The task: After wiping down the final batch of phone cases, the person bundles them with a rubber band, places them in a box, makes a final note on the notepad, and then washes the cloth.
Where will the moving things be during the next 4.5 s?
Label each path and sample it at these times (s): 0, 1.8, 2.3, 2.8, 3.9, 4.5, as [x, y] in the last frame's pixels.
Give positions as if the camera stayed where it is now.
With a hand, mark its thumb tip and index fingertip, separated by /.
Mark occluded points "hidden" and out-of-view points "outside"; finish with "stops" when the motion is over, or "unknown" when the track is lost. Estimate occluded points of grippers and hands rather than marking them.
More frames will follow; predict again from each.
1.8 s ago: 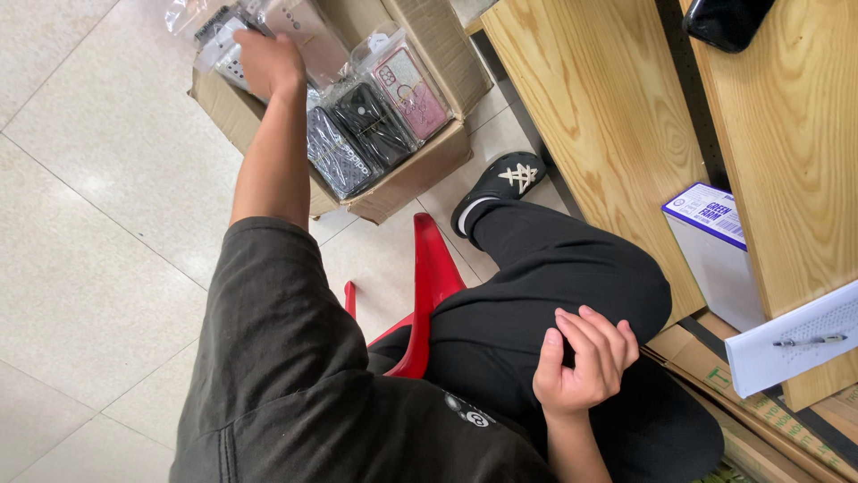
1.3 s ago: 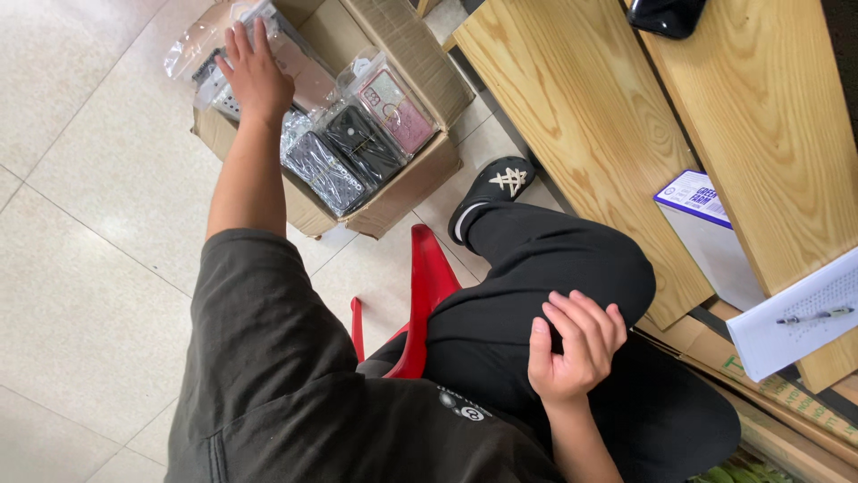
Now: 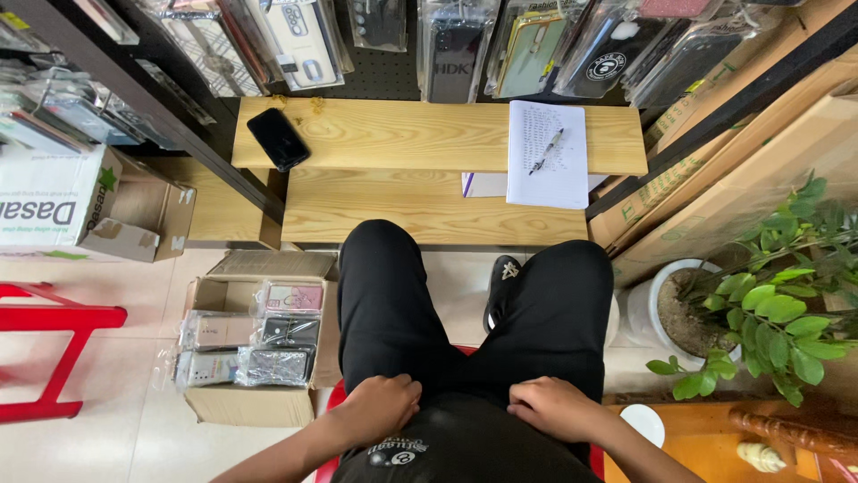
right hand: [510, 416]/[521, 419] [544, 352]/[548, 373] [537, 348]/[540, 367] [533, 343]/[536, 360] [431, 231]/[450, 229] [437, 209]/[453, 212]

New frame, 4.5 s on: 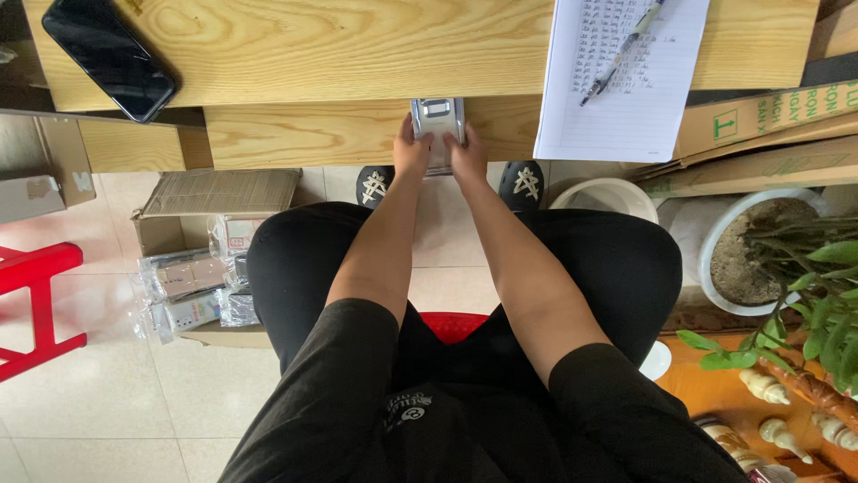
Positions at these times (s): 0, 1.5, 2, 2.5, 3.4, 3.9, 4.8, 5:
white and blue packaged phone case stack: [438, 127] [453, 141] stops
left hand: [438, 130]/[411, 104] [271, 182]/[124, 52] unknown
right hand: [439, 128]/[465, 122] [601, 301]/[639, 260] [593, 308]/[616, 283] [593, 314]/[616, 289] [603, 312]/[616, 300] [598, 309]/[616, 297] [650, 179]/[643, 224] [768, 252]/[729, 265]

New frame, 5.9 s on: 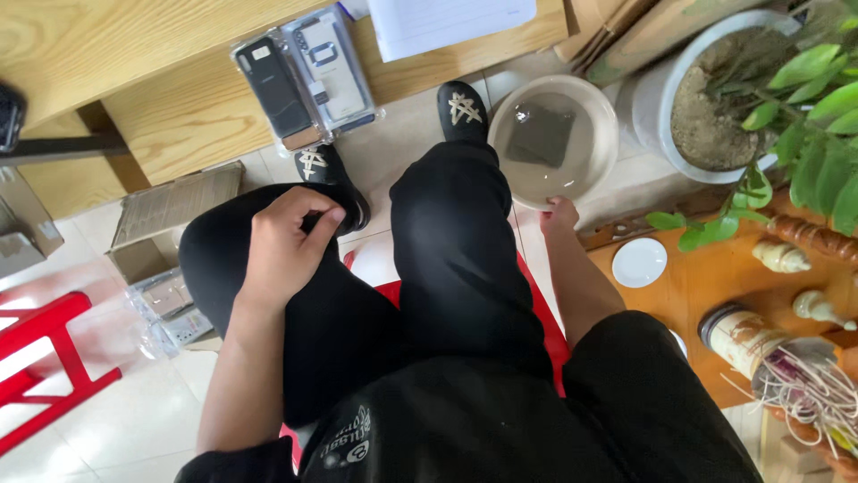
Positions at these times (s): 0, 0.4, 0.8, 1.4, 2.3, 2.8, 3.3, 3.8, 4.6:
white plastic basin: [552, 142] [570, 149] [610, 169] [549, 190] [364, 252] [380, 236] [366, 254] [373, 230] [373, 230]
gray cloth: [540, 136] [550, 148] [578, 172] [508, 200] [369, 245] [367, 239] [372, 239] [389, 231] [391, 214]
left hand: [338, 214]/[337, 220] [292, 265]/[294, 289] [279, 315]/[270, 347] [247, 362]/[238, 382] [264, 246]/[246, 213] [287, 247]/[251, 211] [292, 266]/[284, 242] [362, 240]/[358, 219] [359, 213]/[351, 213]
right hand: [554, 190]/[563, 194] [568, 215]/[586, 208] [626, 255]/[646, 239] [622, 333]/[630, 289] [427, 333]/[443, 297] [384, 301]/[382, 269] [380, 233]/[387, 227] [396, 226]/[397, 227] [380, 211]/[384, 203]

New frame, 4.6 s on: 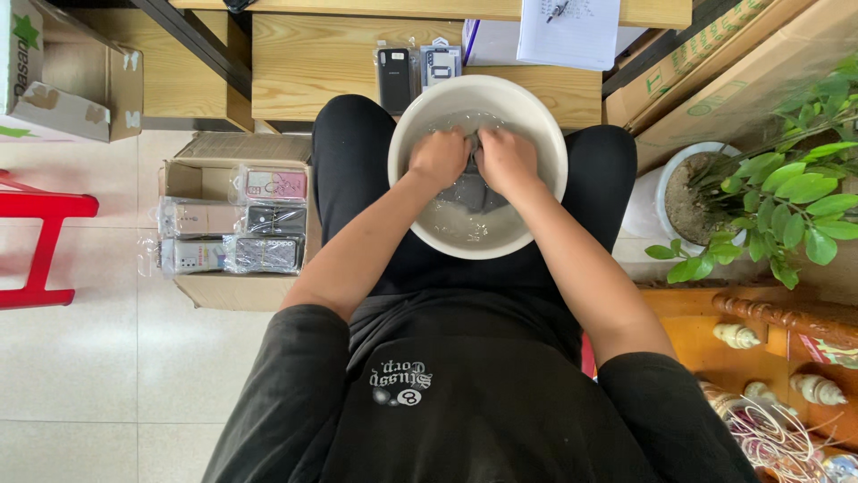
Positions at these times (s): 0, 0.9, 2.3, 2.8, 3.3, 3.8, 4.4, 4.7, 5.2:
gray cloth: [472, 177] [467, 174] [471, 156] [480, 146] [468, 169] [462, 173] [474, 160] [481, 161] [463, 177]
left hand: [471, 146]/[459, 150] [472, 124]/[481, 142] [466, 137]/[448, 144] [486, 134]/[490, 149] [475, 133]/[482, 149] [464, 126]/[466, 132] [453, 143]/[440, 132] [481, 129]/[482, 140] [470, 130]/[480, 139]
right hand: [481, 156]/[486, 151] [470, 134]/[463, 157] [505, 125]/[502, 149] [493, 129]/[475, 146] [490, 120]/[476, 139] [471, 140]/[462, 162] [499, 145]/[503, 151] [504, 126]/[496, 133] [488, 128]/[476, 142]

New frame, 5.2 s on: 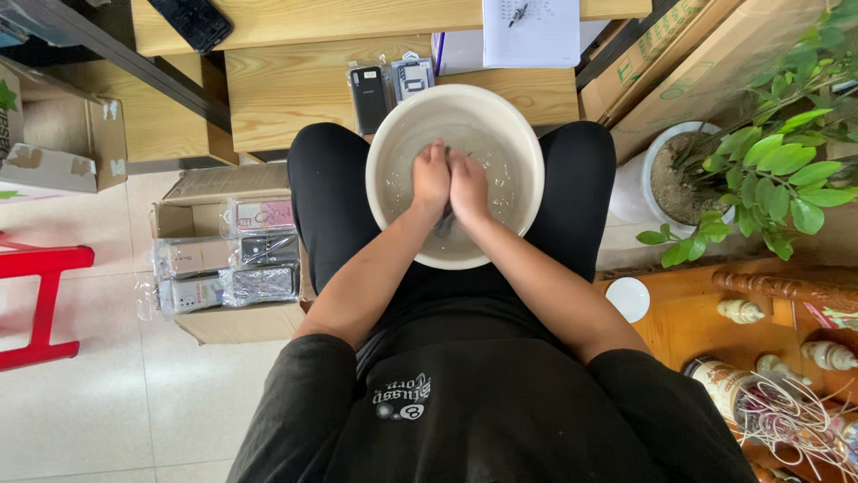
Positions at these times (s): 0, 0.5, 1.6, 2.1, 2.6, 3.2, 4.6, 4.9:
gray cloth: [446, 190] [449, 199] [453, 180] [458, 172] [455, 191] [449, 188] [457, 154] [449, 170]
left hand: [446, 144]/[458, 151] [433, 143]/[447, 153] [434, 161]/[423, 165] [445, 138]/[446, 156] [454, 143]/[468, 160] [445, 136]/[442, 146] [431, 148]/[412, 150] [446, 171]/[436, 166]
right hand: [465, 139]/[455, 154] [452, 150]/[441, 165] [467, 178]/[481, 165] [474, 135]/[476, 158] [463, 140]/[454, 158] [456, 148]/[458, 163] [493, 132]/[500, 123] [459, 179]/[464, 168]

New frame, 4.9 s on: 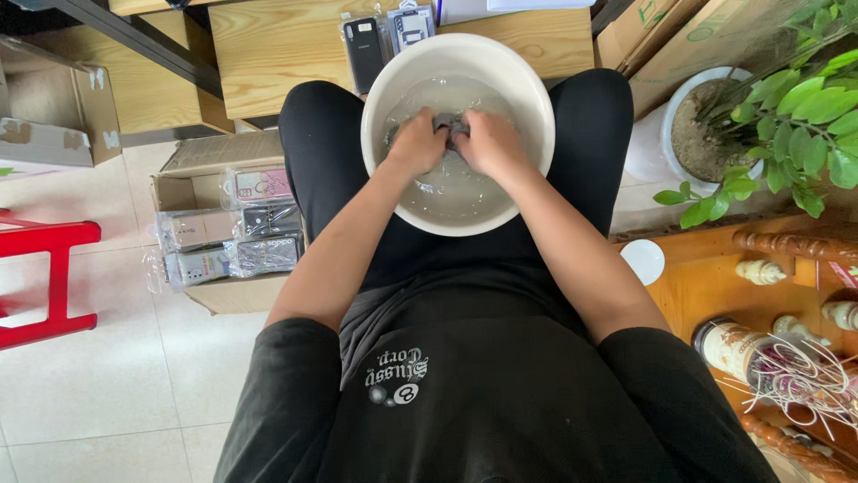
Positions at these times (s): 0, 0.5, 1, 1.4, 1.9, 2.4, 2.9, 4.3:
gray cloth: [450, 131] [462, 131] [453, 133] [453, 157] [456, 143] [471, 130] [451, 108] [446, 149]
left hand: [447, 133]/[436, 128] [452, 99]/[458, 113] [446, 91]/[465, 112] [448, 101]/[466, 125] [440, 87]/[425, 119] [476, 140]/[469, 123] [445, 77]/[408, 91] [427, 150]/[412, 160]
right hand: [462, 142]/[466, 130] [468, 87]/[460, 101] [461, 107]/[453, 129] [459, 106]/[460, 131] [457, 111]/[485, 127] [468, 119]/[463, 103] [471, 144]/[457, 143] [476, 117]/[469, 106]

